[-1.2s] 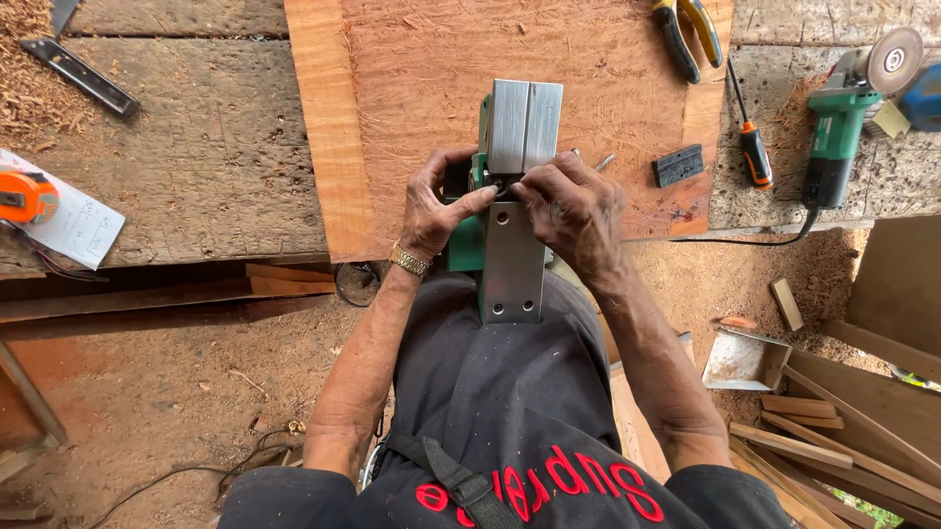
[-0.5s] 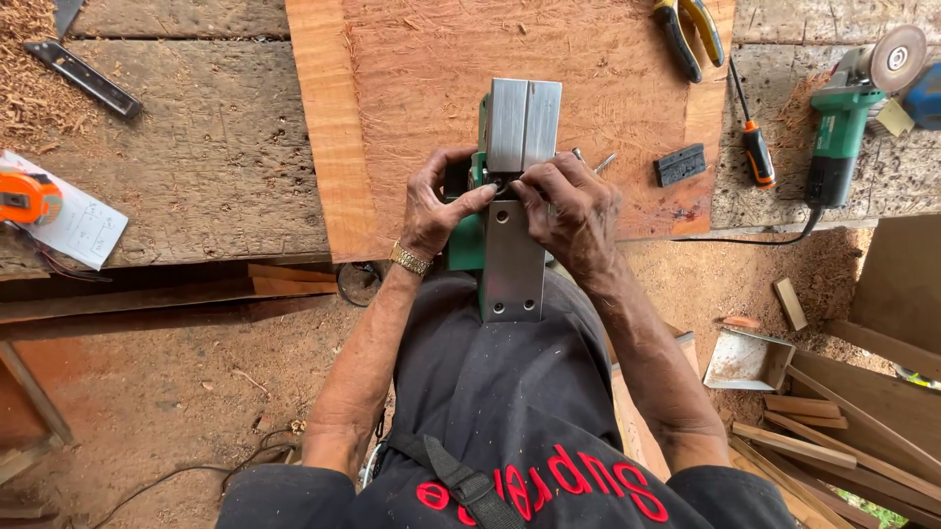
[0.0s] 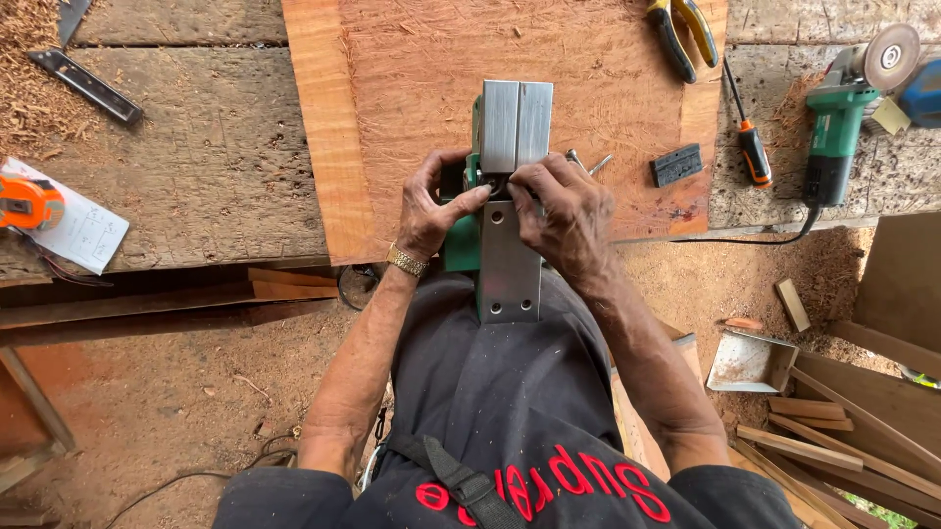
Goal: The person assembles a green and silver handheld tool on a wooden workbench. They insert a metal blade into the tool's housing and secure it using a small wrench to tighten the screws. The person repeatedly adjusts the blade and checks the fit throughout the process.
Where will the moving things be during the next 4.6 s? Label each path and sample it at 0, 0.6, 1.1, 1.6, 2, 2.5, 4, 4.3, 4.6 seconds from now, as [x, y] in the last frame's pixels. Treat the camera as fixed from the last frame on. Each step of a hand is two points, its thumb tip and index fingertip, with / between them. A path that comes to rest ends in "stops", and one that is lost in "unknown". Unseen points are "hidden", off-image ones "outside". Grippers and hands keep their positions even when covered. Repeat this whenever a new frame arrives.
green and silver electric planer: [503, 198] [509, 195] [521, 181] [544, 155] [555, 143] [544, 139] [531, 142] [531, 139] [521, 124]
small metal T-handle socket wrench: [587, 168] [587, 168] [587, 168] [587, 168] [582, 151] [590, 158] [558, 170] stops
left hand: [486, 193]/[473, 155] [490, 187]/[476, 157] [504, 182]/[479, 145] [558, 136]/[516, 109] [556, 130]/[511, 105] [544, 128]/[504, 111] [540, 138]/[497, 111] [540, 139]/[498, 111] [536, 130]/[492, 104]
right hand: [512, 185]/[517, 179] [544, 187]/[541, 174] [537, 241]/[617, 161] [550, 241]/[554, 162] [596, 169]/[591, 149] [611, 140]/[608, 140] [545, 150]/[553, 136] [552, 134]/[562, 141] [554, 124]/[558, 143]

